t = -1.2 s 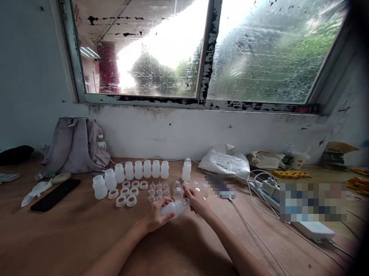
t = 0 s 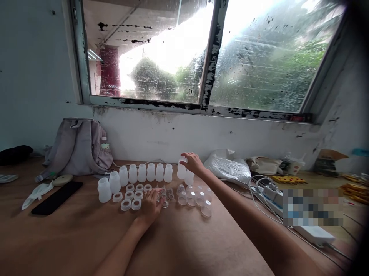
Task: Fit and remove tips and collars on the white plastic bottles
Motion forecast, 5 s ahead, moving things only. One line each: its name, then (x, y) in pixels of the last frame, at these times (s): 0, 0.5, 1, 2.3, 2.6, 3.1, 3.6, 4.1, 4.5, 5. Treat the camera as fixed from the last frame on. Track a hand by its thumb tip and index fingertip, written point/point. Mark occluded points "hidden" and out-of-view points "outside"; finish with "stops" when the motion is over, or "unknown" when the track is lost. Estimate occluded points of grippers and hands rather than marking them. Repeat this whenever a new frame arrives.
white screw collar ring: (138, 195) (138, 195) hidden (168, 210) (167, 211) (168, 214) (170, 208) (170, 208) (172, 206) (166, 196)
clear silicone bottle tip: (165, 203) (165, 203) (165, 203) hidden hidden (170, 208) (170, 206) (170, 206) (171, 205) (162, 195)
left hand: (162, 198)/(163, 191) (154, 196)/(156, 193) (147, 197)/(146, 189) (172, 214)/(171, 206) (172, 219)/(171, 208) (169, 208)/(168, 209) (167, 199)/(171, 202) (170, 210)/(173, 206) (171, 204)/(173, 201) (162, 194)/(163, 194)
right hand: (181, 162)/(181, 156) (182, 164)/(182, 160) (182, 165)/(181, 158) (180, 209)/(174, 207) (180, 209)/(173, 205) (180, 210)/(173, 205) (173, 206)/(173, 206) (174, 208)/(173, 205) (175, 205)/(173, 204) (175, 198)/(172, 194)

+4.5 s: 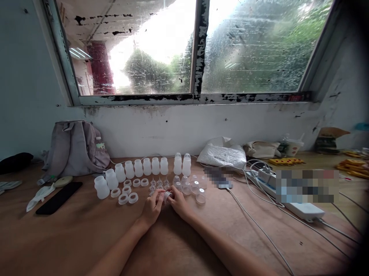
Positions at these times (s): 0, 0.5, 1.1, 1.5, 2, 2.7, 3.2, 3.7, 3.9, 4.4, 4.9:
white plastic bottle: (164, 166) (164, 166) (165, 168) (173, 187) (166, 196) stops
white screw collar ring: (166, 197) (160, 188) (147, 181) (151, 184) (156, 189) (158, 189) stops
clear silicone bottle tip: (165, 196) (156, 187) (145, 181) (149, 184) hidden hidden hidden hidden hidden (156, 185) (156, 186)
left hand: (164, 195)/(166, 192) (155, 187)/(157, 187) (144, 182)/(145, 181) (148, 184)/(149, 184) (153, 186)/(155, 188) (158, 189)/(157, 188) (158, 188)/(158, 186) (156, 187)/(159, 184) (157, 187)/(159, 187) (157, 187)/(157, 180) (157, 189)/(157, 180)
right hand: (169, 196)/(167, 194) (168, 190)/(166, 185) (166, 166)/(167, 165) (170, 183)/(173, 176) (162, 200)/(163, 190) (164, 200)/(167, 189) (163, 200)/(165, 191) (164, 198)/(165, 187) stops

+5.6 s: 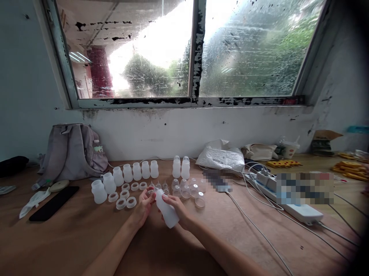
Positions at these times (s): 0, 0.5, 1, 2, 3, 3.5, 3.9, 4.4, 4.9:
white plastic bottle: (168, 212) (161, 205) (158, 210) (161, 206) (164, 210) stops
white screw collar ring: (159, 195) (156, 199) (153, 201) (159, 190) (171, 196) (172, 198) (173, 198) (175, 208) (174, 208)
clear silicone bottle tip: (156, 189) (151, 192) (147, 196) (158, 183) (174, 191) (176, 192) (177, 193) hidden hidden
clear dome cap: (199, 202) (199, 202) (199, 202) (199, 202) (184, 182) (177, 190) (177, 192) (181, 206) (179, 206)
left hand: (155, 194)/(154, 188) (158, 193)/(160, 194) (158, 199)/(157, 199) (163, 197)/(167, 195) (170, 204)/(170, 199) (171, 207)/(170, 198) (171, 208)/(171, 199) (172, 218)/(172, 206) (169, 216)/(165, 206)
right hand: (164, 197)/(159, 203) (158, 212)/(161, 196) (155, 219)/(160, 203) (171, 190)/(170, 191) (189, 177)/(188, 179) (180, 184)/(182, 190) (182, 178)/(179, 188) (175, 188)/(173, 201) (171, 192)/(171, 201)

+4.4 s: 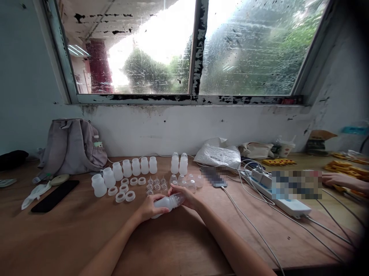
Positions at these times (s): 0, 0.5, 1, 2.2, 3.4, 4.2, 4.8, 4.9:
white plastic bottle: (163, 205) (161, 205) (160, 196) (166, 165) stops
white screw collar ring: (172, 202) (171, 201) (167, 191) (166, 157) stops
white screw collar ring: (142, 181) (142, 181) (142, 181) (142, 181) (152, 199) (157, 196) (159, 193) (159, 193)
clear silicone bottle tip: hidden hidden hidden (150, 193) hidden (158, 193) stops
clear dome cap: (178, 199) (176, 200) (172, 189) (166, 153) stops
left hand: (169, 210)/(169, 200) (167, 208)/(163, 199) (164, 201)/(160, 192) (144, 188)/(142, 179) (159, 203)/(156, 196) (156, 190)/(156, 194) (156, 200)/(161, 187) (155, 201)/(161, 187)
right hand: (173, 183)/(171, 195) (169, 186)/(169, 195) (172, 180)/(172, 186) (166, 155)/(165, 152) (164, 192)/(160, 188) (162, 200)/(156, 193) (163, 192)/(163, 190) (163, 192)/(163, 189)

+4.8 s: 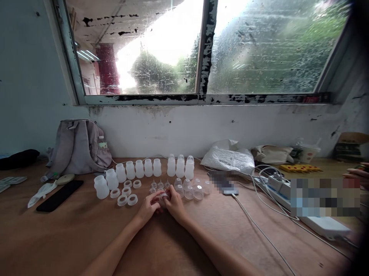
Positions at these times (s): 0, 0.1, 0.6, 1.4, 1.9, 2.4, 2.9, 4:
white plastic bottle: (157, 167) (157, 167) (157, 167) (157, 167) (157, 167) (156, 168) (161, 172) (167, 202)
white screw collar ring: (162, 199) (163, 199) (163, 199) (163, 199) (162, 198) (150, 188) (148, 187) (158, 197)
clear silicone bottle tip: (163, 196) (163, 196) (164, 197) (160, 198) (157, 196) (147, 188) (144, 187) hidden
left hand: (159, 206)/(164, 192) (158, 207)/(164, 191) (157, 207)/(164, 192) (161, 196)/(162, 195) (158, 192)/(159, 196) (147, 184)/(148, 187) (144, 184)/(147, 188) (157, 191)/(156, 194)
right hand: (166, 198)/(166, 195) (166, 197)/(166, 194) (168, 198)/(167, 195) (165, 198)/(163, 196) (165, 197)/(162, 195) (160, 171)/(159, 160) (161, 172)/(163, 166) (171, 209)/(163, 190)

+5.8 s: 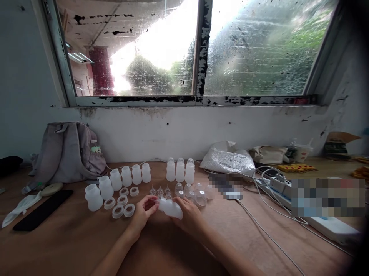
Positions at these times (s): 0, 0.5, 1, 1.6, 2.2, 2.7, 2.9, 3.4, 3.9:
white plastic bottle: (172, 209) (171, 209) (171, 214) (161, 228) (158, 217) (159, 218) (163, 222) (168, 226) (168, 226)
white screw collar ring: (161, 204) (161, 204) (160, 204) (151, 216) (158, 197) (161, 197) (168, 201) (176, 211) (177, 211)
clear silicone bottle tip: (157, 202) (157, 201) (156, 200) (142, 207) (158, 188) (162, 188) (170, 192) (180, 204) (181, 203)
clear dome cap: (210, 192) (210, 192) (210, 192) (210, 192) (210, 192) (208, 190) (204, 183) (183, 199) (182, 203)
left hand: (159, 203)/(158, 199) (157, 201)/(159, 198) (157, 200)/(162, 201) (155, 206)/(155, 211) (159, 202)/(162, 198) (158, 200)/(166, 205) (166, 207)/(169, 206) (176, 221)/(175, 210) (175, 223)/(175, 209)
right hand: (174, 216)/(172, 202) (171, 218)/(170, 203) (168, 219)/(169, 208) (158, 236)/(163, 215) (181, 196)/(177, 202) (208, 183)/(211, 178) (207, 179)/(207, 175) (188, 188)/(190, 196) (184, 193)/(181, 196)

